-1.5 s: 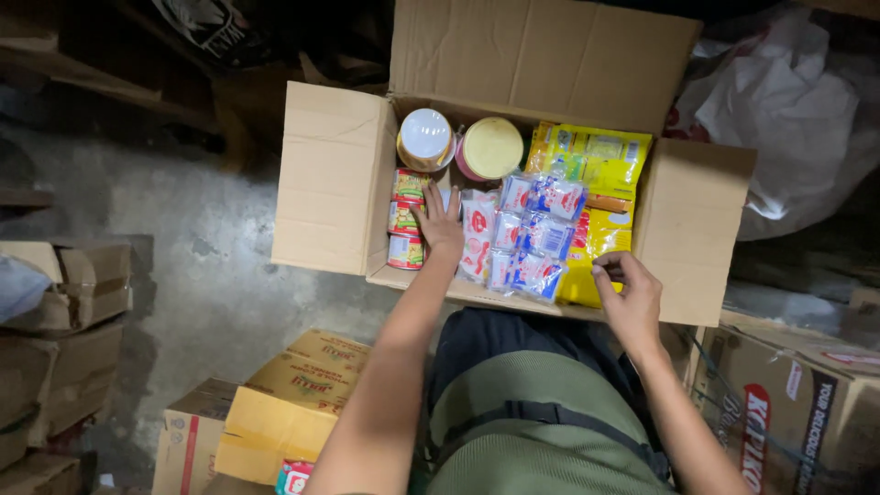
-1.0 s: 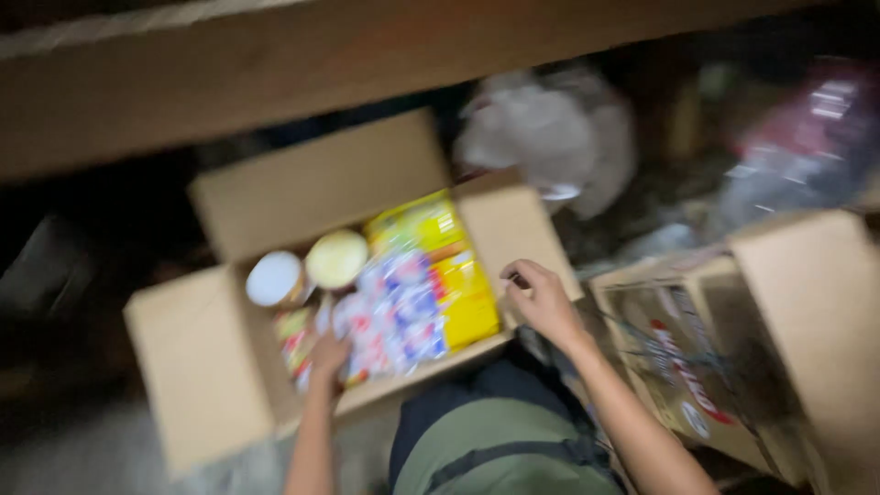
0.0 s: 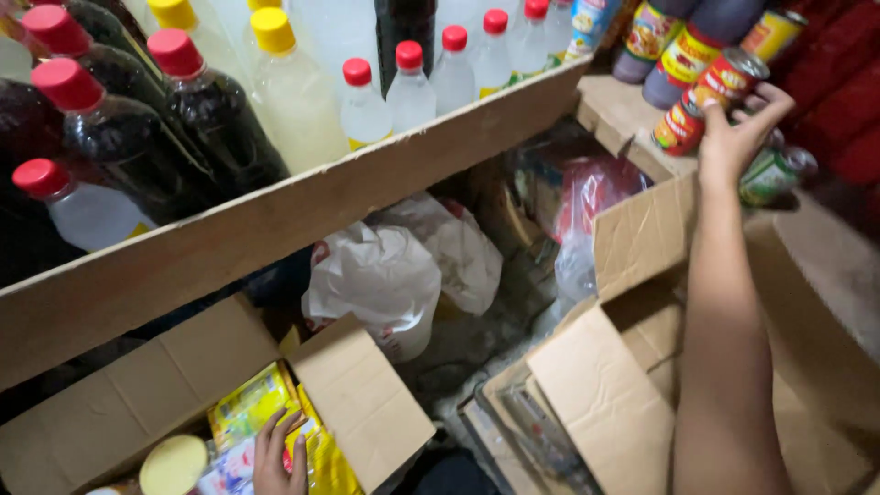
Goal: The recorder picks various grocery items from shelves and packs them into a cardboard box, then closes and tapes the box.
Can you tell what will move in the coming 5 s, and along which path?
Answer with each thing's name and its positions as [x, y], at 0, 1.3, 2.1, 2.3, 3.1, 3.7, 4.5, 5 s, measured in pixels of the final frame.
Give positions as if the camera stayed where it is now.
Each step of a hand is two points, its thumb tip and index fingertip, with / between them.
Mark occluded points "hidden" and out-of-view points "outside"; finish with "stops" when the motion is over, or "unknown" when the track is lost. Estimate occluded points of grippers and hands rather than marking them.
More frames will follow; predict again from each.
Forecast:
red pork and beans can: [729, 78] [531, 215] outside outside outside outside stops
left hand: [300, 436]/[297, 415] [410, 383]/[386, 349] outside outside outside outside [534, 392]/[542, 371] [491, 377]/[494, 367]
right hand: [710, 111]/[754, 88] [528, 247]/[571, 181] outside/[233, 476] [287, 494]/[277, 459] outside/[298, 467] [344, 455]/[344, 424] [637, 161]/[650, 146] [669, 119]/[740, 95]

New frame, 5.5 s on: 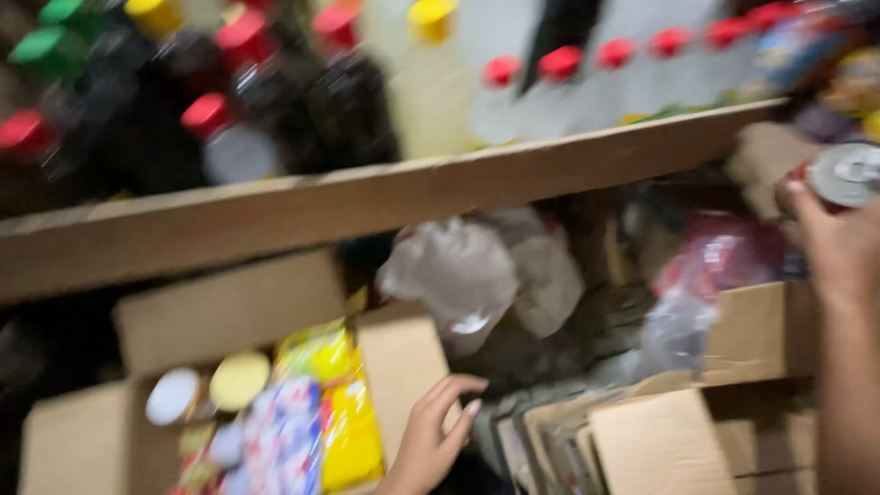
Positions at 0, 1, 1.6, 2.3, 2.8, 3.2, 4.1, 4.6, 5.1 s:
red pork and beans can: [839, 182] outside [168, 490] outside outside stops
bundle of blue and white sachets: [286, 437] [286, 437] [286, 437] [310, 417] [327, 410] [312, 421] [301, 433] [305, 422] [254, 458]
left hand: [475, 408]/[478, 390] [247, 477]/[195, 442] [264, 466]/[223, 456] [266, 468]/[212, 441] [308, 410]/[277, 403] [276, 429]/[283, 418] [273, 415]/[250, 387] [302, 404]/[274, 381] [295, 422]/[251, 394]
right hand: [788, 197]/[850, 180] [231, 478]/[239, 432] [296, 463]/[297, 436] [336, 436]/[349, 403] [328, 429]/[354, 389] [305, 433]/[318, 405] [301, 448]/[303, 412] [298, 470]/[299, 449] [495, 364]/[497, 345]

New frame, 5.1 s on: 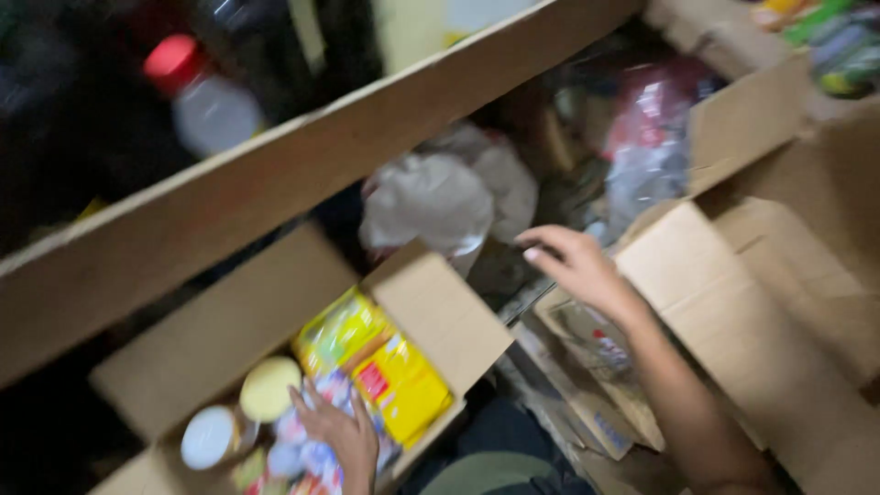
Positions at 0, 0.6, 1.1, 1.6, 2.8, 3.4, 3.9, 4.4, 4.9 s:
light green can: [853, 74] outside [873, 72] [857, 45] [270, 453] [274, 455] [264, 466] [252, 478] [252, 478]
bundle of blue and white sachets: [334, 433] hidden hidden hidden [351, 410] stops
right hand: [530, 254]/[524, 239] outside [853, 74]/outside [814, 71]/[869, 19] [390, 386]/[379, 360] [409, 391]/[401, 369] [435, 385]/[428, 365] [551, 260]/[545, 239] [835, 73]/[858, 56]

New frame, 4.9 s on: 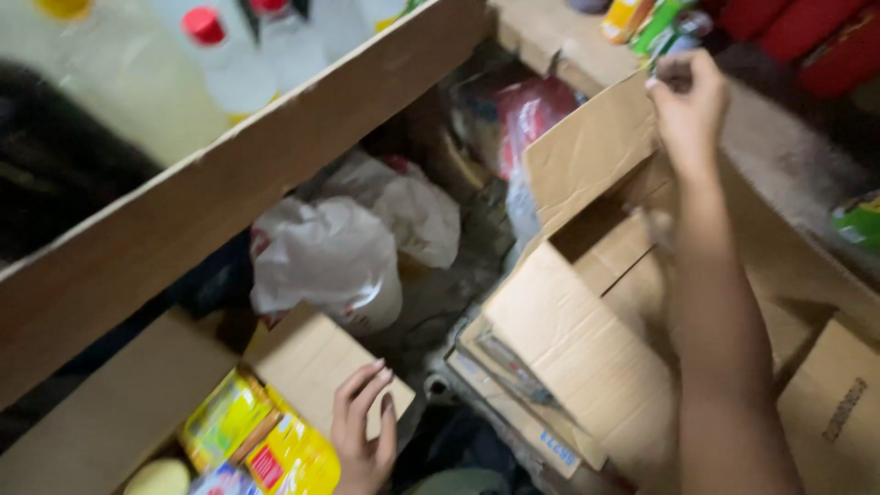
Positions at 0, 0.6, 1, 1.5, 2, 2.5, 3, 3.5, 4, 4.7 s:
green sardine can with red lid: [683, 36] [674, 32] [680, 14] [432, 200] outside outside outside outside outside outside
bundle of blue and white sachets: [227, 483] [227, 483] [227, 483] [227, 483] [227, 483] [227, 483] [227, 483] [227, 483] outside [252, 484]
left hand: [388, 395]/[384, 375] [375, 381]/[370, 365] [372, 389]/[364, 373] [373, 415]/[349, 388] outside/[203, 487] outside outside outside [261, 488]/outside [292, 442]/[235, 440]
right hand: [646, 84]/[661, 66] [638, 37]/[711, 6] [649, 33]/outside [431, 213]/[455, 149] outside/[236, 446] outside/[246, 483] [278, 486]/[273, 471] [294, 488]/[290, 474] [309, 432]/[306, 422] [324, 436]/[324, 424]

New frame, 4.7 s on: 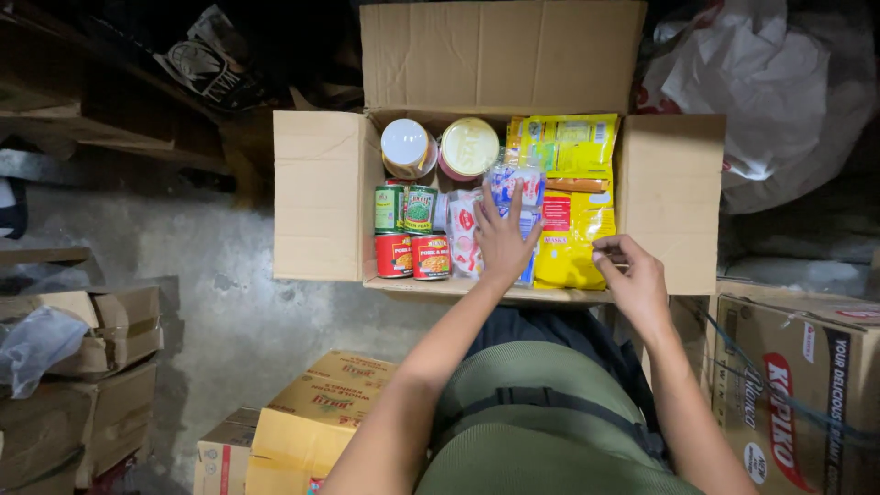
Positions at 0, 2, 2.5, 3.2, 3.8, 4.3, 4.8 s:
green can with silver lid: hidden outside outside [724, 263] [443, 218] stops
right hand: [599, 254]/[601, 245] outside unknown

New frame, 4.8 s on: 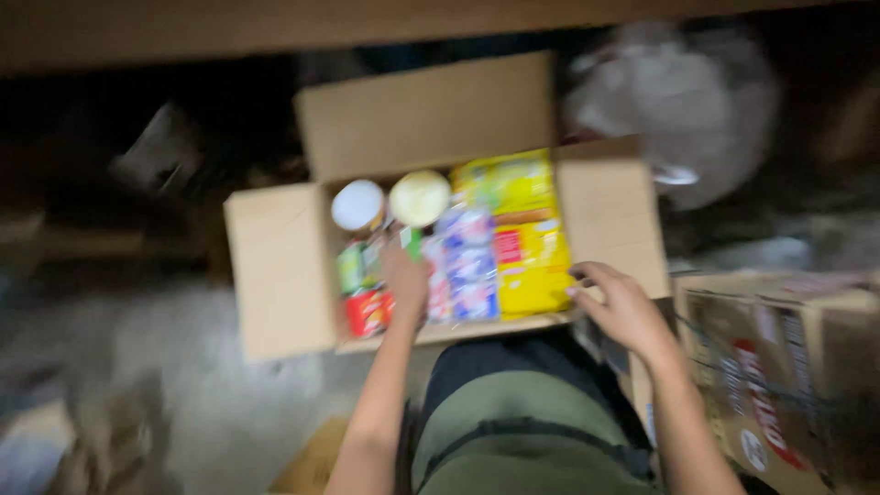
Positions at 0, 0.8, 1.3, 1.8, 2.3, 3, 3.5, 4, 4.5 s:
yellow can: outside outside outside outside outside [482, 276] [359, 264] [376, 251] [358, 272]
left hand: [423, 257]/[396, 237] [615, 259]/[602, 209] [600, 258]/[596, 226] [568, 271]/[571, 246] [708, 277]/[720, 246] [494, 276]/[459, 248] [380, 264]/[337, 251] [389, 251]/[357, 236] [422, 267]/[382, 248]
right hand: [577, 290]/[579, 271] outside outside outside outside [503, 310]/[506, 258] [496, 321]/[493, 291] [522, 312]/[521, 290] [644, 270]/[646, 246]

